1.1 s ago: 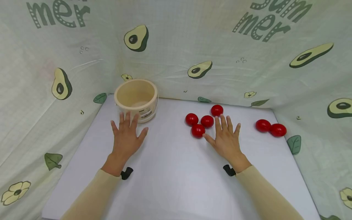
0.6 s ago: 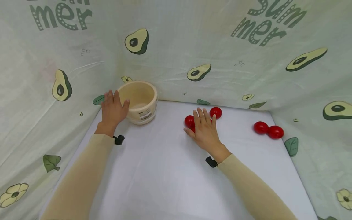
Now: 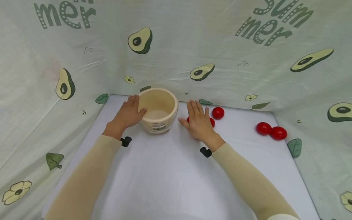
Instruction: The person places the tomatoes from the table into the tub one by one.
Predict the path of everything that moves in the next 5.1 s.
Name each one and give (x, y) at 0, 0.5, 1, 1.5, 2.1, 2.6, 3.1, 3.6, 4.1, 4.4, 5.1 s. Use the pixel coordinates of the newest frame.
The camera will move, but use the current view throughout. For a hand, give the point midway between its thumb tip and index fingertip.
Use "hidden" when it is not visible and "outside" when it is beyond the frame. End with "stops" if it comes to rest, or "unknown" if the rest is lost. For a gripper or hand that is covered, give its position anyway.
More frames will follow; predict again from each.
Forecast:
cream plastic tub: (158, 111) (168, 126) (169, 131) stops
red tomato: (200, 132) (200, 132) (200, 132) (200, 132) (200, 132) (200, 131) (177, 118) (168, 128) (168, 128) (161, 140) (161, 140)
left hand: (141, 101) (154, 119) stops
right hand: (185, 111) (185, 116) (186, 122) (189, 122) (204, 131) (202, 132) (181, 119) (170, 128) (170, 128) (174, 120) (197, 120)

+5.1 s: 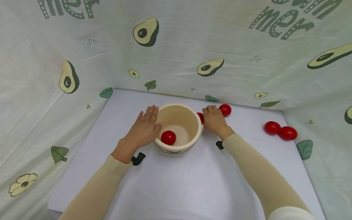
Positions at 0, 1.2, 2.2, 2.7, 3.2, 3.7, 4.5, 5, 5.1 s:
red tomato: (201, 117) (192, 105) (174, 122) (176, 133) stops
red tomato: (215, 120) (215, 120) (215, 120) (215, 120) (215, 120) (211, 120) (203, 101) (174, 116) (173, 118)
right hand: (203, 117) (198, 106) (178, 121) (189, 111) (218, 116) (217, 121) (208, 101) (179, 116) (178, 118)

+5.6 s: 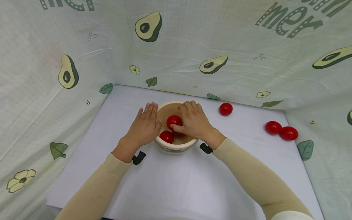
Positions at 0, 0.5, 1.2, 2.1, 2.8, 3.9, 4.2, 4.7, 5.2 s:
red tomato: (225, 109) (225, 109) (225, 109) (223, 107) (189, 104) (185, 126) stops
right hand: (176, 117) (179, 114) (231, 103) (229, 108) (193, 106) (185, 120) (185, 119) (194, 112) (232, 107)

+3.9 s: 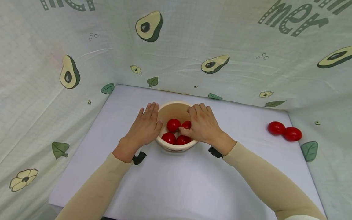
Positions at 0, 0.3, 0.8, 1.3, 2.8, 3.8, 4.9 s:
red tomato: (276, 128) (276, 128) (276, 128) (276, 128) (268, 124) (214, 105) (184, 121)
right hand: (186, 120) (186, 119) (195, 113) (234, 107) (276, 127) (218, 105) (186, 122)

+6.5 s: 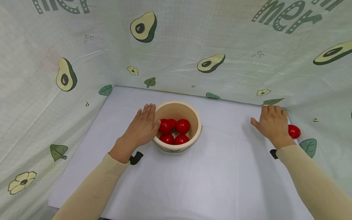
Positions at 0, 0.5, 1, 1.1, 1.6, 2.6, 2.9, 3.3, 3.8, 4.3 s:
cream plastic tub: (177, 126) (177, 126) (177, 126) (177, 126) (177, 126) (177, 126) (177, 126) (177, 126) (177, 126) (184, 126)
red tomato: (294, 131) (285, 129) (287, 129) (287, 130) (264, 122) (183, 120) (179, 127) (174, 141) stops
right hand: (263, 117) (294, 132) (295, 135) (295, 135) (271, 126) (188, 119) (182, 125) (183, 120) (189, 117) (200, 116)

